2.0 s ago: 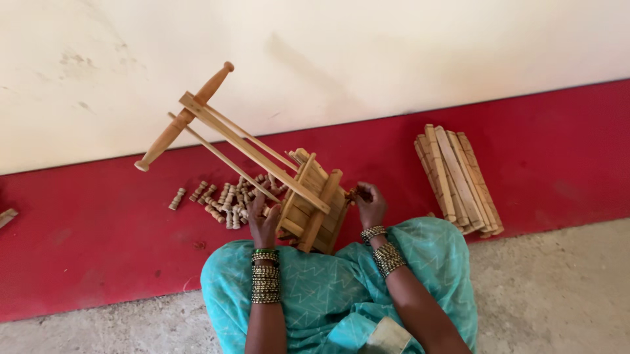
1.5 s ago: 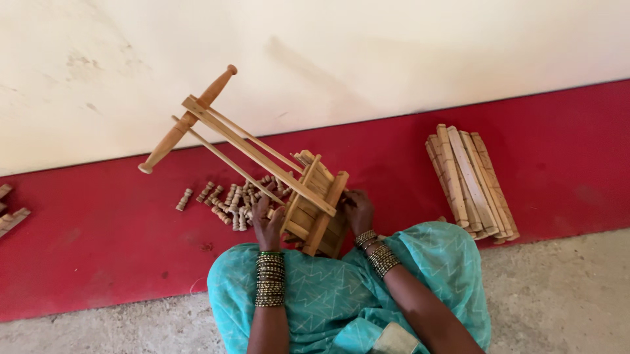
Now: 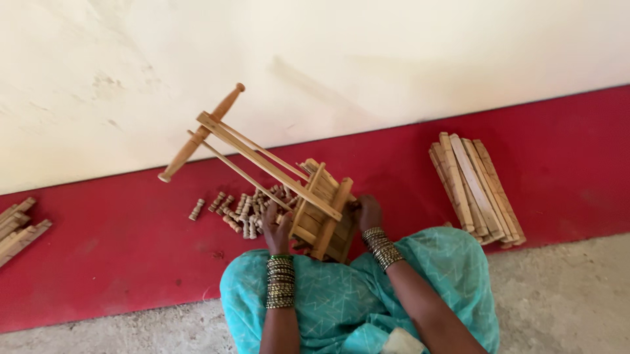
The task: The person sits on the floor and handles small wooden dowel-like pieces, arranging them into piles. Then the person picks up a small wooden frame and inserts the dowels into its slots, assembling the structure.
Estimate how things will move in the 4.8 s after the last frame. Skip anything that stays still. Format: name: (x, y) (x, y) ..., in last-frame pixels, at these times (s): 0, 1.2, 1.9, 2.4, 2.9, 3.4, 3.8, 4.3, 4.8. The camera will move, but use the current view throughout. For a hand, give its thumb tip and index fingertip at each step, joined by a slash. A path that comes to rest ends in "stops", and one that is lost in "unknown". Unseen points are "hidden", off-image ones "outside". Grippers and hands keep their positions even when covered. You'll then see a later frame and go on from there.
wooden toy cart frame: (319, 206) (323, 204) (327, 202) (335, 203) (335, 202) (343, 189) (353, 188) (350, 181) (350, 169)
small orange and black sandpaper scrap: (353, 205) hidden hidden hidden hidden (372, 237) (384, 203) hidden hidden
left hand: (290, 215)/(278, 195) (300, 208)/(286, 193) (297, 205)/(284, 194) (313, 209)/(300, 193) (306, 204)/(296, 188) (322, 168)/(314, 163) (364, 164)/(338, 168) (359, 169)/(357, 154) (351, 154)/(355, 153)
right hand: (357, 206)/(355, 201) (356, 206)/(359, 203) (358, 218)/(359, 212) (368, 200)/(368, 204) (358, 224)/(358, 226) (368, 233)/(368, 237) (380, 202)/(383, 197) (363, 185)/(360, 176) (368, 182)/(364, 171)

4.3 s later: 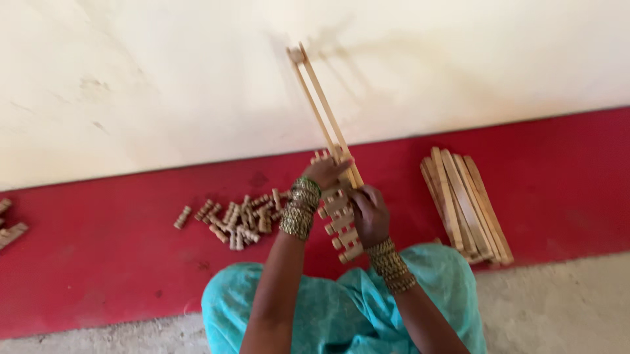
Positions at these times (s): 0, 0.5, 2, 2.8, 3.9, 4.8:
wooden toy cart frame: (342, 192) (342, 180) (320, 190) (295, 208) (288, 231) (310, 209)
small orange and black sandpaper scrap: hidden hidden (360, 204) (364, 209) (365, 224) (383, 216)
left hand: (351, 180)/(349, 165) (343, 165)/(347, 163) (315, 183)/(313, 180) (261, 204)/(269, 207) (248, 231)/(255, 229) (293, 201)/(290, 190)
right hand: (354, 198)/(351, 188) (359, 195)/(355, 184) (365, 202)/(361, 193) (365, 209)/(360, 198) (364, 223)/(359, 212) (383, 214)/(379, 209)

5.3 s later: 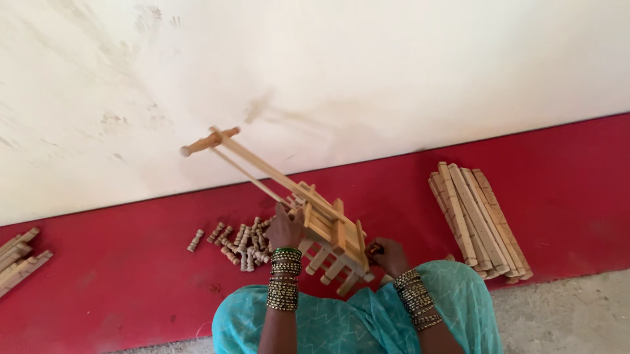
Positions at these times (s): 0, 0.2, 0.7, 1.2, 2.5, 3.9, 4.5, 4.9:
wooden toy cart frame: (324, 226) (326, 226) (335, 244) (364, 236) (368, 229) (354, 243) (342, 248) (341, 246)
small orange and black sandpaper scrap: (373, 250) (373, 243) (350, 220) (405, 130) (389, 153) hidden hidden hidden
left hand: (301, 207)/(279, 203) (307, 215)/(287, 201) (331, 229)/(321, 214) (359, 236)/(356, 211) (363, 230)/(364, 212) (349, 233)/(345, 210) (330, 243)/(336, 224) (323, 231)/(319, 218)
right hand: (373, 253)/(368, 249) (373, 247)/(370, 240) (342, 225)/(347, 212) (390, 126)/(404, 121) (385, 152)/(390, 154) (397, 214)/(384, 214) (371, 173)/(363, 175) (368, 226)/(368, 209)

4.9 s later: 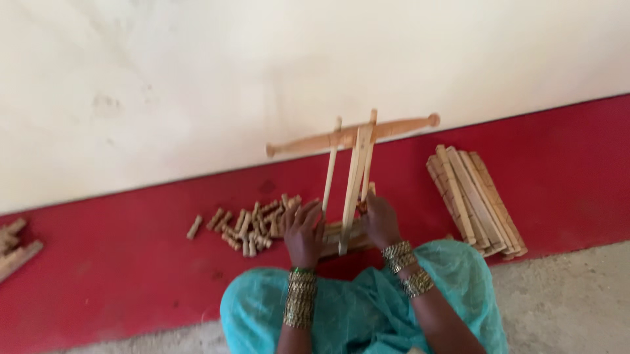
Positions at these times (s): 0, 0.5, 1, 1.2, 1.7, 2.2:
wooden toy cart frame: (341, 230) (340, 224) (338, 213) (331, 214) (304, 217) (307, 228)
left hand: (323, 215)/(320, 202) (333, 215)/(309, 193) (368, 200)/(304, 183) (355, 187)/(290, 186) (267, 211)/(230, 200) (266, 240)/(237, 233)
right hand: (366, 211)/(366, 193) (350, 210)/(356, 199) (352, 238)/(358, 222) (351, 247)/(354, 228) (368, 233)/(367, 226) (378, 236)/(376, 220)

